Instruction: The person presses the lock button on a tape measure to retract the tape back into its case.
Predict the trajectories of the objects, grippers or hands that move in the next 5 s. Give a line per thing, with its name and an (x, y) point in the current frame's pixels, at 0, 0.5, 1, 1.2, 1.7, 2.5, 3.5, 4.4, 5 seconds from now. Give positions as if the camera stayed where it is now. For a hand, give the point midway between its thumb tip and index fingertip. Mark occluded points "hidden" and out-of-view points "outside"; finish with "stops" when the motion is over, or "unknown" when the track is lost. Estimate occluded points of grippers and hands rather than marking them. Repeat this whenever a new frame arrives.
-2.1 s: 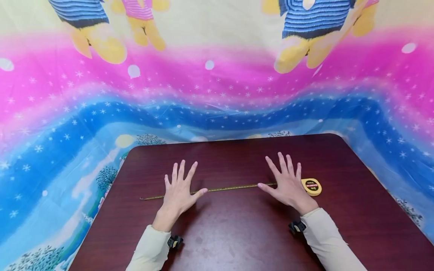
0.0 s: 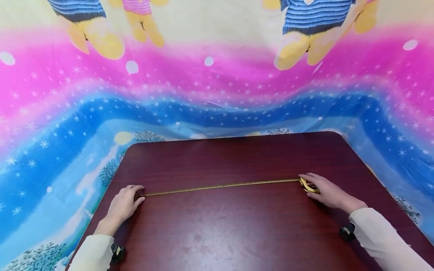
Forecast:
yellow tape measure: (310, 185) (313, 185) (313, 185) (312, 185) (313, 185) (316, 180) (325, 174) stops
left hand: (145, 194) (138, 198) (133, 198) (141, 194) (149, 195) (147, 194) (147, 183) stops
right hand: (306, 185) (310, 185) (310, 186) (310, 185) (310, 185) (312, 181) (321, 181) (322, 181) (323, 173)

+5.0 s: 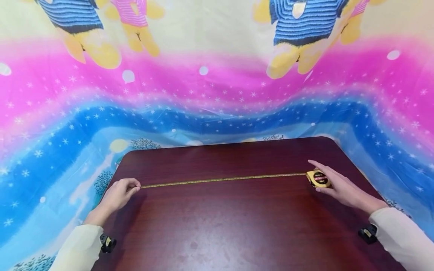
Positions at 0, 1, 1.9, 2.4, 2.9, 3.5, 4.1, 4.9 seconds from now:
yellow tape measure: (319, 178) (315, 180) (306, 181) (303, 181) (301, 182) (301, 183) (299, 183) (296, 184)
left hand: (141, 189) (142, 191) (143, 191) (144, 192) (145, 192) (146, 192) (149, 192) (153, 192)
right hand: (315, 177) (312, 181) (304, 183) (301, 184) (300, 183) (299, 184) (297, 184) (295, 185)

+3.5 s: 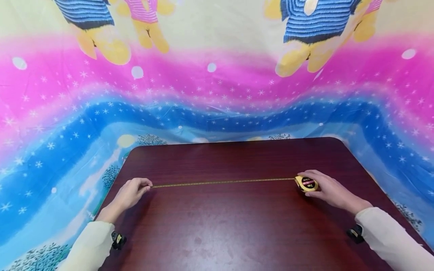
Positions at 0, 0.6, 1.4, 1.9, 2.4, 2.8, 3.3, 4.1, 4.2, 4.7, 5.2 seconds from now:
yellow tape measure: (307, 184) (305, 184) (302, 184) (297, 181) (297, 182) (299, 182) (297, 182) (296, 182) (296, 182) (295, 181) (292, 181)
left hand: (152, 188) (155, 188) (159, 187) (160, 187) (161, 187) stops
right hand: (306, 184) (304, 184) (301, 185) (296, 182) (296, 183) (297, 184) (296, 183) (295, 184) (296, 184) (294, 183) (291, 182)

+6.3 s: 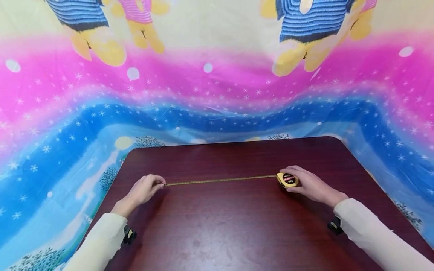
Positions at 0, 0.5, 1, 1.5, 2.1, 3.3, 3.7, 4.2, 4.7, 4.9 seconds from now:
yellow tape measure: (288, 179) (284, 179) (282, 180) (277, 179) (278, 181) (277, 183) (275, 183) stops
left hand: (166, 186) (168, 186) (170, 186) (171, 186) (175, 185) (185, 185) (188, 185) (192, 184) (195, 183) (196, 184)
right hand: (287, 180) (283, 180) (280, 181) (276, 180) (277, 182) (275, 184) (273, 185) stops

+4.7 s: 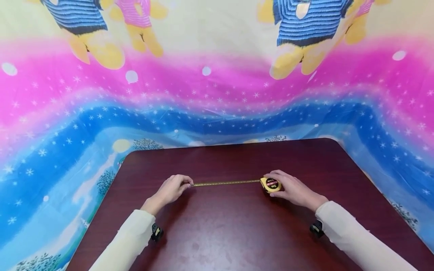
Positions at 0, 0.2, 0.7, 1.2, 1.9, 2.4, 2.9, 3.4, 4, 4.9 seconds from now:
yellow tape measure: (271, 184) (271, 184) (270, 185) (270, 186) (268, 185) (264, 184) (262, 184) (259, 184) (257, 185) (254, 185)
left hand: (194, 186) (195, 186) (197, 187) (200, 187) (202, 186) (205, 185) (204, 186) (206, 186) (209, 186) (214, 186)
right hand: (269, 186) (269, 186) (269, 187) (268, 187) (266, 186) (263, 185) (261, 185) (258, 186) (255, 187) (253, 188)

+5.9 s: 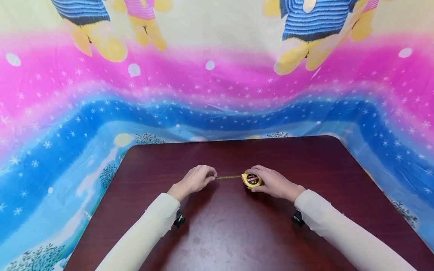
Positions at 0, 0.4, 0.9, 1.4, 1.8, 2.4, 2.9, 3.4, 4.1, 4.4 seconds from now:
yellow tape measure: (252, 180) (250, 179) (250, 182) (245, 183) (243, 183) (242, 182) (241, 183) (240, 182) (238, 183) (236, 184)
left hand: (218, 179) (220, 177) (223, 180) (222, 181) (224, 181) (224, 180) (225, 181) (227, 179) stops
right hand: (250, 182) (249, 181) (249, 184) (243, 185) (242, 185) (241, 185) (240, 186) (239, 184) (236, 185) (235, 186)

